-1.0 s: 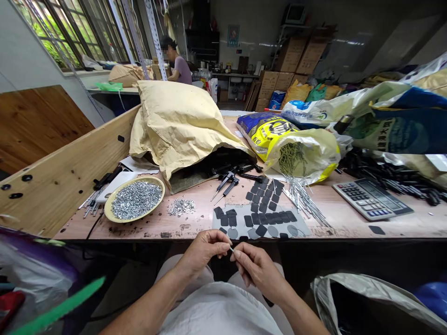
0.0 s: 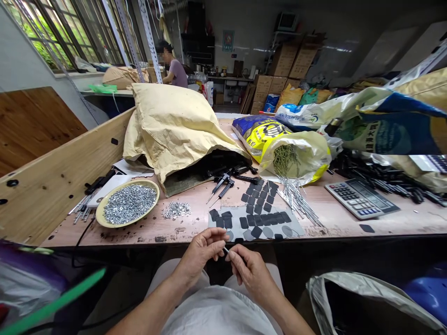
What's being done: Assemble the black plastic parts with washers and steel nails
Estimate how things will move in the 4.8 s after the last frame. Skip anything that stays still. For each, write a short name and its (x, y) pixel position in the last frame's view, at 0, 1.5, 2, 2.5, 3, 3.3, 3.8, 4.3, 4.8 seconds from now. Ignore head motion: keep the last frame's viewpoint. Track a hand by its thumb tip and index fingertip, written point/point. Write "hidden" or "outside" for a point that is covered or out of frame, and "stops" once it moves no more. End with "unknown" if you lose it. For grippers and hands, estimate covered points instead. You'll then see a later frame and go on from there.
left hand: (228, 245)/(227, 239) (206, 227)/(214, 225) (208, 229)/(219, 225) (210, 238)/(219, 235) (224, 231)/(226, 224) (224, 231)/(226, 224) (223, 230)/(226, 225) (223, 230)/(226, 225) (218, 226)/(223, 218)

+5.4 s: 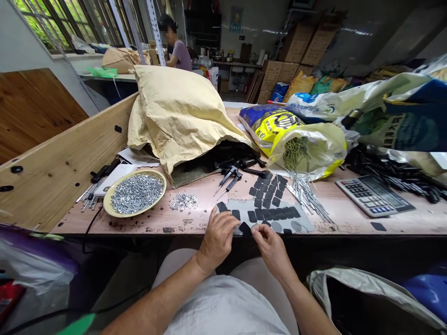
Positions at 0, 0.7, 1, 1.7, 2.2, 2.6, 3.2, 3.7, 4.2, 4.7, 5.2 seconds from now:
left hand: (233, 227)/(244, 225) (256, 260)/(257, 232) (249, 254)/(256, 232) (252, 248)/(252, 226) (261, 255)/(259, 224) (257, 246)/(255, 223) (256, 240)/(253, 220) (249, 238)/(250, 220) (236, 248)/(243, 229) (206, 228)/(211, 213) (221, 216)/(224, 214)
right hand: (253, 228)/(253, 234) (255, 230)/(255, 233) (258, 230)/(258, 231) (268, 247)/(254, 229) (265, 240)/(253, 223) (271, 234)/(260, 221) (266, 227)/(256, 215) (265, 233)/(257, 221) (261, 242)/(254, 226) (256, 245)/(250, 226) (236, 248)/(236, 225)

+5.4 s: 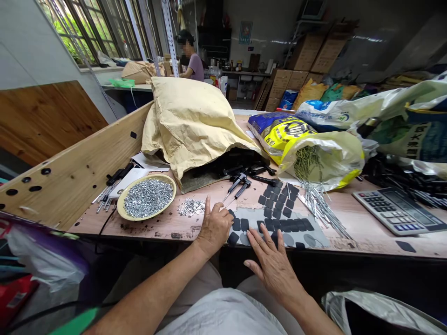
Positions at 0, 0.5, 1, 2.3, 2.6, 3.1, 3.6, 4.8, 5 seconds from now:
black adhesive pad: (231, 214) (231, 214) (231, 214) (228, 215) (231, 216) (248, 192) (279, 222) (273, 236) (270, 239)
left hand: (233, 221)/(233, 224) (232, 221)/(232, 224) (230, 217)/(232, 220) (227, 224)/(230, 214) (227, 224)/(230, 214) (226, 223)/(229, 211) (240, 237)/(240, 222) (258, 240)/(262, 226) (258, 242)/(262, 228)
right hand: (246, 260)/(246, 235) (246, 256)/(246, 234) (261, 244)/(259, 225) (232, 220)/(232, 221) (236, 213)/(236, 215) (251, 192)/(252, 196) (280, 219)/(281, 223) (279, 230)/(277, 232) (274, 236)/(272, 238)

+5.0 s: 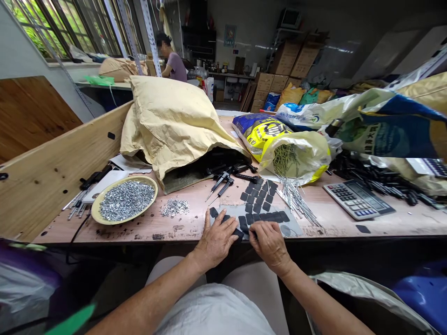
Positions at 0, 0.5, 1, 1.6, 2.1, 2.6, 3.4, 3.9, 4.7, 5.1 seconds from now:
black plastic part with steel nail: (219, 181) (219, 181) (219, 181) (219, 181) (219, 181) (219, 181) (219, 181) (219, 181) (215, 183) (222, 217)
left hand: (237, 237)/(242, 224) (252, 251)/(254, 229) (252, 268)/(253, 235) (248, 278)/(251, 243) (244, 270)/(244, 239) (259, 264)/(258, 234) (244, 272)/(248, 242) (216, 246)/(219, 225) (185, 217)/(187, 218) (197, 210)/(196, 216)
right hand: (252, 230)/(251, 233) (251, 234)/(248, 234) (262, 246)/(253, 233) (260, 248)/(254, 231) (251, 254)/(242, 237) (261, 248)/(256, 231) (259, 255)/(253, 236) (257, 229)/(254, 214) (210, 186)/(206, 188) (215, 217)/(215, 218)

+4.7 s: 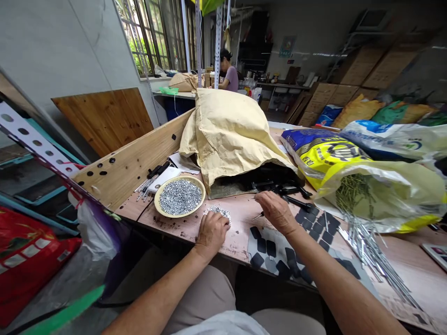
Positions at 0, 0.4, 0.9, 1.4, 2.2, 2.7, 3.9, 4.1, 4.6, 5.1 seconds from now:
black plastic part with steel nail: (261, 196) (270, 239) (273, 255) (277, 260) (278, 265) (373, 278) hidden hidden hidden hidden
black plastic part with steel nail: (270, 206) (270, 206) (270, 206) (270, 206) (270, 206) (270, 206) (270, 206) (270, 206) (268, 215) (266, 242)
left hand: (228, 225)/(230, 226) (249, 225)/(245, 230) (272, 245)/(263, 247) (280, 256)/(271, 255) (285, 260)/(276, 250) (266, 253)/(258, 233) (231, 223)/(233, 227) (236, 226)/(237, 229) (242, 220)/(237, 220) (263, 234)/(255, 232)
right hand: (260, 200)/(253, 201) (267, 239)/(265, 239) (275, 256)/(268, 254) (277, 255)/(274, 268) (280, 263)/(273, 269) (361, 269)/(355, 271) (383, 330)/(378, 320) (300, 247)/(295, 241) (265, 213)/(260, 212) (268, 245)/(262, 244)

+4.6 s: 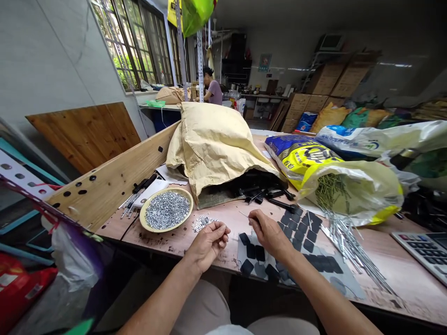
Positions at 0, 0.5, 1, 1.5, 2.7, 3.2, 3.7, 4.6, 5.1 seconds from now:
black plastic part with steel nail: (255, 221) (254, 249) (255, 257) (255, 260) (245, 267) outside hidden hidden hidden
bunch of black plastic parts: (254, 195) (254, 195) (254, 195) (254, 195) (254, 195) (254, 195) (258, 193) (253, 212) (264, 215)
left hand: (228, 229)/(224, 229) (248, 241)/(241, 240) (252, 247)/(246, 250) (255, 254)/(251, 252) (223, 246)/(219, 232) (231, 222)/(234, 216) (259, 198)/(262, 195) (254, 215)/(255, 218) (248, 223)/(268, 211)
right hand: (252, 220)/(247, 219) (254, 251)/(249, 251) (256, 259)/(254, 268) (257, 261)/(256, 273) (240, 268)/(243, 274) (329, 321)/(329, 333) unknown

